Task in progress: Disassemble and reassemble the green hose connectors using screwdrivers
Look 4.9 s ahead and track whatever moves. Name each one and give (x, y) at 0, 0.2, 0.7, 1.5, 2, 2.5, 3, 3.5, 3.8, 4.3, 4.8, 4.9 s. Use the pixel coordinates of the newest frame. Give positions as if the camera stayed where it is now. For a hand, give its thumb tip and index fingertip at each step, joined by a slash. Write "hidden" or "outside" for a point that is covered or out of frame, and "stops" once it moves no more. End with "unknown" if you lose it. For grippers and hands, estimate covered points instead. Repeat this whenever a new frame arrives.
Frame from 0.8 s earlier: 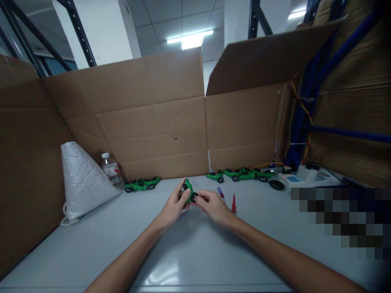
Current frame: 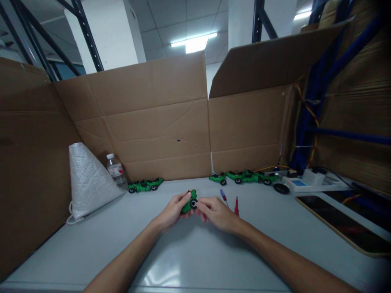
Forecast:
green and black plastic connector: (190, 203) (193, 202) (191, 198) (191, 191) (191, 195) (188, 196) (190, 192) stops
left hand: (192, 194)/(198, 199) (194, 197)/(198, 198) (192, 198)/(190, 182) (193, 200)/(185, 176) (194, 200)/(188, 181) (192, 194)/(190, 185) (191, 195)/(190, 187) (189, 191)/(191, 190) (191, 193)/(192, 192) (190, 194)/(191, 187) stops
right hand: (196, 204)/(200, 219) (195, 207)/(200, 218) (192, 202)/(195, 211) (198, 201)/(198, 208) (199, 203)/(206, 211) (196, 204)/(199, 208) (197, 201)/(199, 200) (197, 201)/(198, 196) stops

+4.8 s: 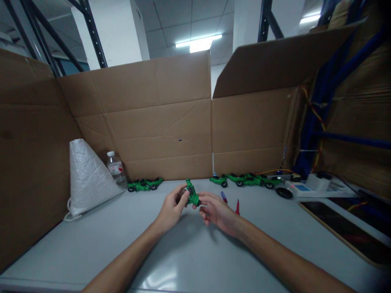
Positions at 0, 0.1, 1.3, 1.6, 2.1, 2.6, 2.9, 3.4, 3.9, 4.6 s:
left hand: (189, 193)/(191, 186) (190, 194)/(191, 187) (193, 197)/(191, 202) (193, 199)/(191, 203) (194, 202)/(193, 206) (191, 200)/(189, 206) (189, 195)/(188, 203) (190, 194)/(189, 199) (186, 188)/(188, 191) (191, 196)/(188, 188)
right hand: (199, 198)/(197, 197) (197, 200)/(197, 198) (200, 199)/(197, 192) (200, 202)/(195, 195) (199, 203)/(194, 197) (198, 200)/(195, 195) (198, 200)/(197, 194) (199, 201)/(196, 195) (200, 201)/(197, 195) (197, 210)/(197, 205)

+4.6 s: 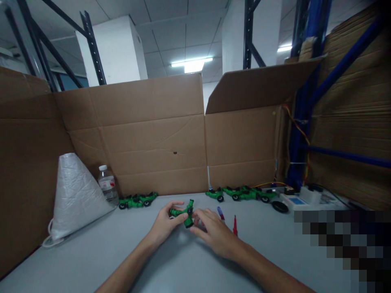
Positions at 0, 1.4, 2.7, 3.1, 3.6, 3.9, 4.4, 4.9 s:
green and black plastic connector: (185, 214) (186, 227) (192, 204) (194, 199) stops
green and black plastic connector: (146, 199) (146, 199) (146, 199) (146, 199) (149, 201) (174, 218) (191, 229) (201, 241)
small purple-handled screwdriver: (221, 214) (221, 214) hidden hidden hidden hidden (207, 215) (200, 209)
left hand: (187, 215)/(184, 205) (192, 218)/(189, 217) (173, 211)/(172, 205) (163, 211)/(157, 200) (159, 209)/(153, 203) (172, 209)/(169, 212) (192, 233)/(189, 226) (201, 244)/(198, 234)
right hand: (193, 230)/(193, 225) (193, 238)/(194, 228) (194, 224)/(192, 208) (195, 223)/(195, 208) (200, 223)/(198, 205) (209, 212)/(209, 207) (211, 215)/(209, 215) (202, 208)/(201, 207)

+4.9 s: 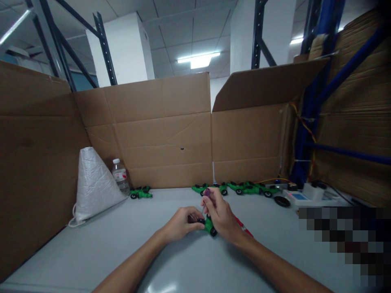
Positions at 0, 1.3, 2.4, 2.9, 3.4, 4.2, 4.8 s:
green and black plastic connector: (206, 225) (210, 227) (213, 229) stops
left hand: (206, 228)/(203, 221) (209, 232)/(203, 226) (210, 233)/(205, 227) (211, 233)/(205, 227) (211, 232)/(205, 227) (211, 233)/(204, 227) (211, 233)/(207, 228)
right hand: (208, 197)/(207, 196) (202, 202)/(203, 199) (200, 202)/(205, 204) (198, 203)/(206, 206) (197, 201)/(206, 204) (198, 203)/(203, 205) (203, 197)/(202, 203)

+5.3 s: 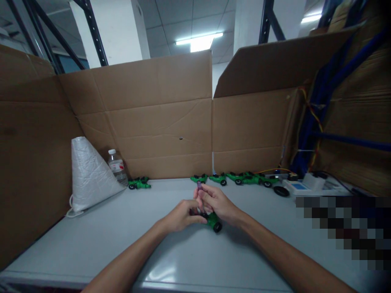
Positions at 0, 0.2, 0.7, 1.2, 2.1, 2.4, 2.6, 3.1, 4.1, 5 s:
green and black plastic connector: (211, 221) (211, 223) (213, 226) (210, 220) (189, 193) (186, 189) (187, 189) (185, 190) (185, 191) (182, 187)
small purple-handled screwdriver: (200, 191) (199, 191) (202, 194) (211, 189) (213, 187) (205, 192) (203, 195) (207, 196) (204, 200) (199, 193)
left hand: (209, 225)/(205, 219) (209, 225)/(210, 220) (210, 225)/(209, 228) (207, 218)/(209, 215) (192, 197)/(193, 193) (189, 197)/(191, 193) (189, 199)/(192, 196) (188, 198)/(189, 194) (189, 198)/(189, 194) (187, 195)/(186, 192)
right hand: (199, 191)/(197, 200) (201, 190)/(198, 201) (200, 192)/(202, 203) (203, 185)/(206, 201) (205, 187)/(210, 191) (206, 188)/(210, 203) (204, 195)/(207, 201) (202, 196)/(204, 199) (203, 194)/(201, 202) (201, 193)/(196, 187)

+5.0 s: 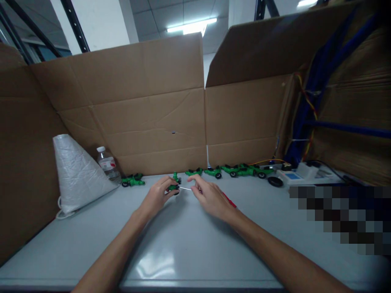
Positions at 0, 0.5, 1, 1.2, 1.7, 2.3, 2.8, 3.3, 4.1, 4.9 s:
green and black plastic connector: (174, 183) (178, 191) (176, 189) (174, 191) stops
small purple-handled screwdriver: (192, 189) (195, 188) (193, 187) (195, 186) (192, 189) (196, 192) (195, 190) (196, 192) (197, 192) (200, 191)
left hand: (179, 192)/(179, 188) (181, 189)/(177, 186) (177, 183)/(175, 183) (173, 179)/(173, 181) (174, 180)/(178, 181) (178, 186)/(178, 186) (178, 186)/(178, 187) (178, 188)/(179, 189) (181, 184)/(181, 189) (180, 183)/(180, 187)
right hand: (194, 188)/(188, 182) (193, 184)/(194, 190) (192, 186)/(195, 197) (193, 186)/(194, 194) (193, 190)/(190, 195) (197, 189)/(197, 198) (195, 189)/(195, 192) (196, 187)/(195, 186) stops

